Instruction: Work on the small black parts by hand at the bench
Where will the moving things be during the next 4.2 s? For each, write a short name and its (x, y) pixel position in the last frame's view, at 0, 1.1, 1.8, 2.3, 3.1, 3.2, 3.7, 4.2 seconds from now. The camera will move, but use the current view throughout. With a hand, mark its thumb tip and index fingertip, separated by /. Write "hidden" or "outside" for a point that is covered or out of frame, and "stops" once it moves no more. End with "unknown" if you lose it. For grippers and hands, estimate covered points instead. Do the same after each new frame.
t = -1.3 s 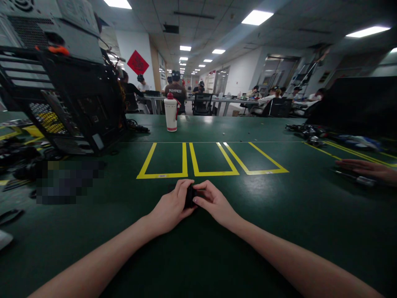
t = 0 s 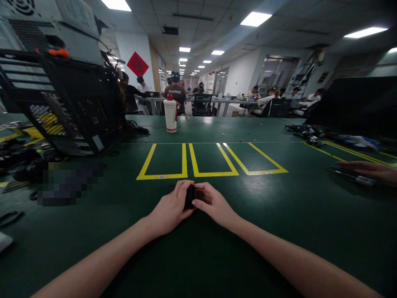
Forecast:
black computer mouse: (188, 197) (188, 197) (188, 197) (188, 197) (186, 195) (182, 194) (182, 194) (187, 187)
black computer mouse: (198, 195) (198, 196) (199, 197) (199, 197) (201, 196) (202, 196) (200, 196) (206, 191)
left hand: (192, 209)/(194, 184) (192, 208)/(194, 184) (192, 209)/(194, 184) (192, 208)/(194, 184) (192, 203)/(190, 181) (190, 200)/(187, 180) (191, 203)/(186, 180) (194, 196)/(191, 176)
right hand: (196, 203)/(193, 188) (196, 204)/(193, 187) (197, 204)/(195, 192) (196, 204)/(194, 190) (199, 200)/(196, 184) (199, 201)/(196, 184) (200, 202)/(197, 186) (205, 197)/(205, 183)

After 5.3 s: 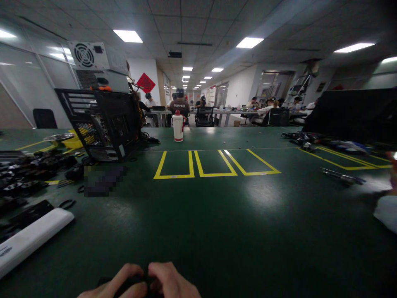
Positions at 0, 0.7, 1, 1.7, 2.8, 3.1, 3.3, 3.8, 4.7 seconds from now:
black computer mouse: hidden (269, 237) (237, 234) hidden hidden hidden hidden hidden hidden

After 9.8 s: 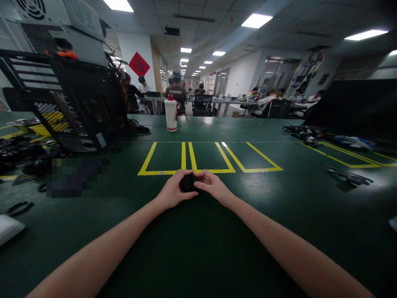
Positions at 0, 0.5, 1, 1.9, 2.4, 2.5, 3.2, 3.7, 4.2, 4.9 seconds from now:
right hand: (197, 184)/(195, 177) (197, 186)/(196, 177) (197, 187)/(196, 178) (196, 189)/(195, 178) (196, 187)/(194, 178) (195, 190)/(194, 179) stops

